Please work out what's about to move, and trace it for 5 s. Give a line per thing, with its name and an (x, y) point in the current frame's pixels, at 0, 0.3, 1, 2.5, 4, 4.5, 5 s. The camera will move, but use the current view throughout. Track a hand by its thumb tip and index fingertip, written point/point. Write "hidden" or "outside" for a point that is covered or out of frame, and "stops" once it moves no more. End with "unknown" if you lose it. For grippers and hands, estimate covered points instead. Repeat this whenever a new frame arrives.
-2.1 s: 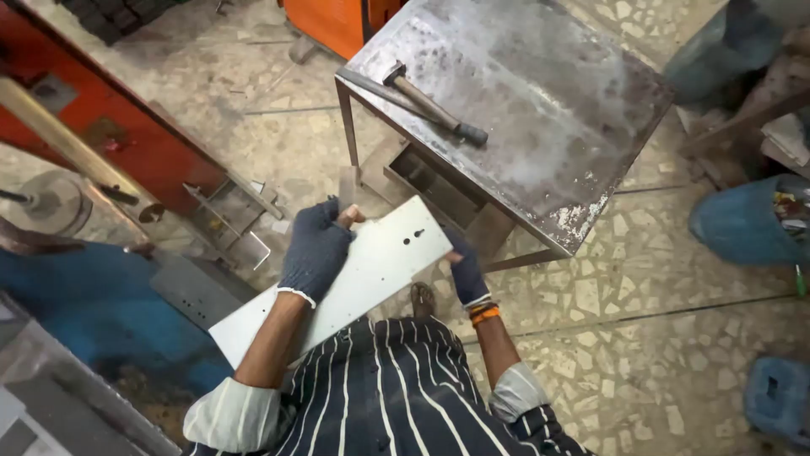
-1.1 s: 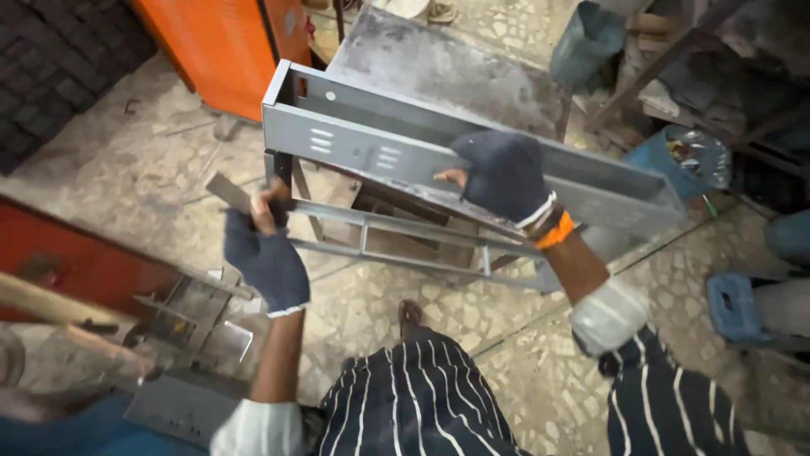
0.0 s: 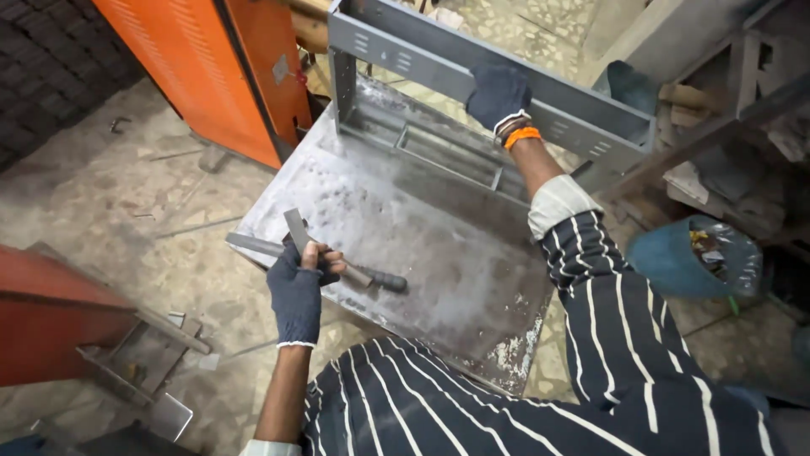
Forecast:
grey sheet-metal frame with vents: (475, 114) (479, 108) (472, 106) (260, 361) stops
small flat metal strip: (297, 232) (311, 232) (299, 253) hidden hidden hidden outside
left hand: (310, 245)/(323, 248) (323, 246)/(335, 252) (308, 267)/(320, 268) outside outside outside outside
right hand: (475, 96)/(474, 78) (474, 90)/(476, 67) (475, 78)/(476, 62) outside outside outside outside

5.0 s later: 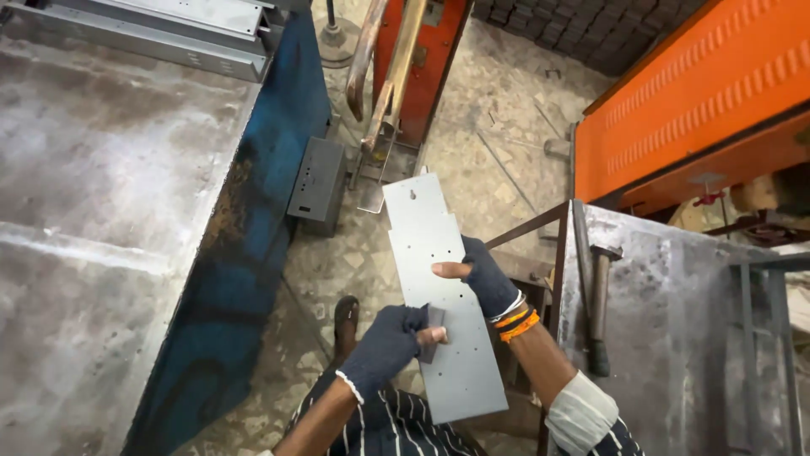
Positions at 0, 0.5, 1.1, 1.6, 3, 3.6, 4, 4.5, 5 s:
grey sheet-metal frame with vents: (437, 291) (385, 232) (291, 161) (291, 139) (274, 111) (285, 113) (272, 105) (276, 117) (299, 147)
small flat metal strip: (432, 333) (381, 275) (357, 198) (339, 141) (348, 140) (356, 144) (356, 140) (359, 141) (356, 150)
left hand: (441, 332)/(435, 339) (391, 269)/(394, 272) (330, 201)/(337, 213) (329, 120)/(324, 118) (362, 134)/(364, 111) (369, 138)/(371, 113) (370, 134)/(371, 114) (369, 133)/(364, 86) (371, 121)/(363, 108)
right hand: (439, 266)/(427, 248) (399, 196)/(391, 179) (351, 219)/(380, 142) (368, 217)/(382, 141) (368, 218)/(385, 147) stops

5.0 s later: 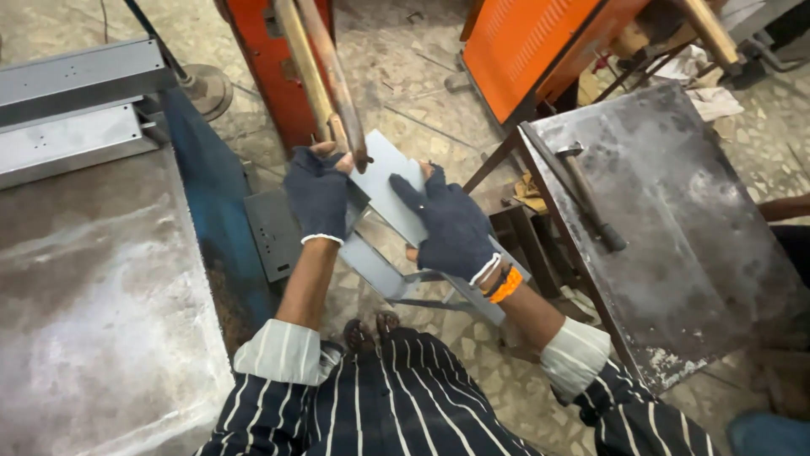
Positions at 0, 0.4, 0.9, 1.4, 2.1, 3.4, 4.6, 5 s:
grey sheet-metal frame with vents: (405, 234) (411, 234) (406, 240) (410, 238) (416, 234) (410, 225) (422, 224) (427, 219)
small flat metal strip: (352, 193) (331, 173) (326, 178) (323, 181) (325, 185) (314, 170) (334, 191) (339, 194)
left hand: (350, 158)/(334, 150) (343, 169)/(343, 157) (341, 172)/(343, 154) (340, 173)/(341, 158) (342, 176)/(342, 162) (330, 156)/(336, 147) (359, 203)/(337, 158) (378, 211)/(343, 169)
right hand: (412, 251)/(395, 178) (414, 256)/(399, 175) (413, 255)/(396, 180) (419, 256)/(396, 184) (419, 258)/(397, 189) (404, 240)/(386, 175) (418, 236)/(398, 181) (427, 238)/(406, 186)

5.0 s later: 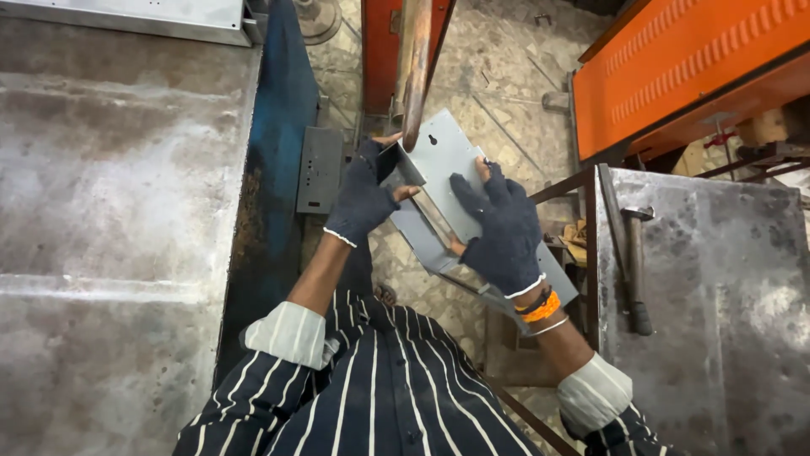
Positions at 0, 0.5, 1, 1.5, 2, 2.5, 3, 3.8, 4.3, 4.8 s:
grey sheet-metal frame with vents: (462, 222) (473, 213) (475, 212) (479, 213) (482, 218) (473, 224) (472, 219) (455, 246) (435, 259) (467, 328)
small flat metal strip: (387, 162) (387, 169) (390, 172) (390, 172) (391, 174) (388, 163) (389, 153) (395, 164) (411, 165) (403, 228)
left hand: (418, 194)/(402, 140) (421, 190)/(401, 148) (423, 197)/(400, 150) (423, 195)/(400, 152) (421, 201)/(396, 154) (416, 194)/(392, 130) (412, 196)/(391, 130) (401, 182)/(396, 141) (410, 181)/(402, 170) (393, 245)/(397, 233)
right hand: (453, 241)/(454, 181) (465, 233)/(456, 179) (470, 235)/(458, 181) (473, 241)/(458, 182) (477, 238)/(460, 186) (461, 244)/(454, 187) (461, 242)/(457, 186) (450, 263)/(450, 205) (426, 242)/(499, 173) (430, 300)/(497, 244)

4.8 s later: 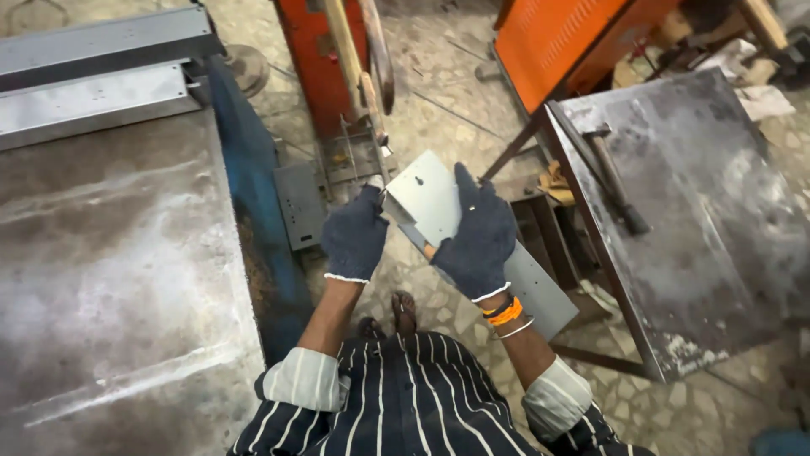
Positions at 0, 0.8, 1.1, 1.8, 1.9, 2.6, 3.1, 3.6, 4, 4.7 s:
grey sheet-metal frame with vents: (466, 251) (473, 292) (483, 276) (493, 248) (442, 237) (365, 233) (367, 245) (367, 276) (374, 292) (359, 225)
small flat metal strip: (383, 193) (370, 241) (341, 216) (377, 168) (386, 168) (475, 193) (115, 153) (308, 197) (336, 198) (311, 141)
left hand: (379, 210)/(380, 198) (370, 262)/(365, 253) (343, 240)/(343, 250) (385, 185)/(386, 194) (392, 185)/(393, 194) (470, 221)/(464, 203) (140, 175)/(152, 177) (310, 214)/(326, 235) (343, 209)/(354, 231) (316, 158)/(332, 170)
right hand: (427, 238)/(463, 162) (428, 293)/(450, 218) (477, 296)/(513, 208) (616, 245)/(648, 154) (624, 222)/(679, 152) (451, 248)/(453, 232) (458, 245)/(479, 234) (461, 248)/(458, 232) (448, 221)/(430, 206) (410, 176)/(413, 140)

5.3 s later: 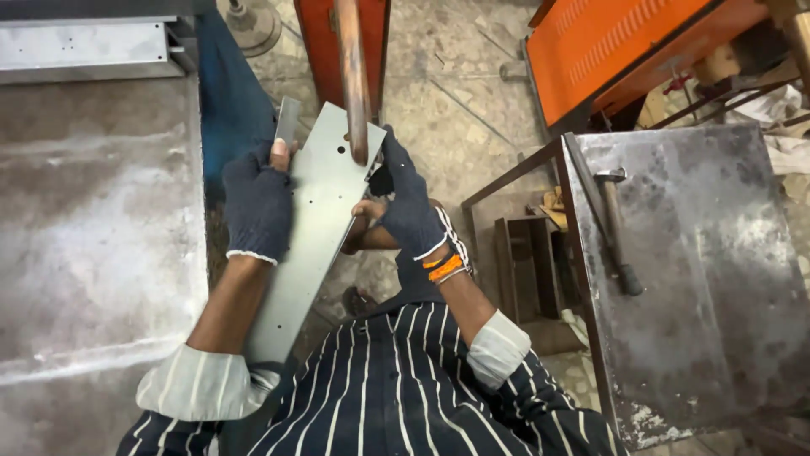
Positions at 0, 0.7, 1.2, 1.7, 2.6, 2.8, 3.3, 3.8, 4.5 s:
grey sheet-metal frame with vents: (310, 247) (318, 241) (334, 221) (333, 223) (332, 224) (328, 226) (324, 234) (317, 235) (320, 241)
small flat metal strip: (287, 124) (310, 169) (402, 148) (409, 139) (398, 135) (394, 144) (385, 164) (382, 173) (384, 175)
left hand: (282, 138)/(294, 148) (299, 182)/(308, 190) (337, 188)/(307, 129) (343, 180)/(325, 136) (342, 177)/(322, 136) (339, 179)/(319, 137) (333, 179)/(316, 139) (334, 189)/(314, 146) (337, 193)/(314, 151)
right hand: (349, 206)/(387, 125) (369, 208)/(393, 162) (411, 186)/(409, 175) (425, 152)/(417, 137) (404, 168)/(384, 115) (395, 151)/(382, 114) (389, 143)/(383, 127) stops

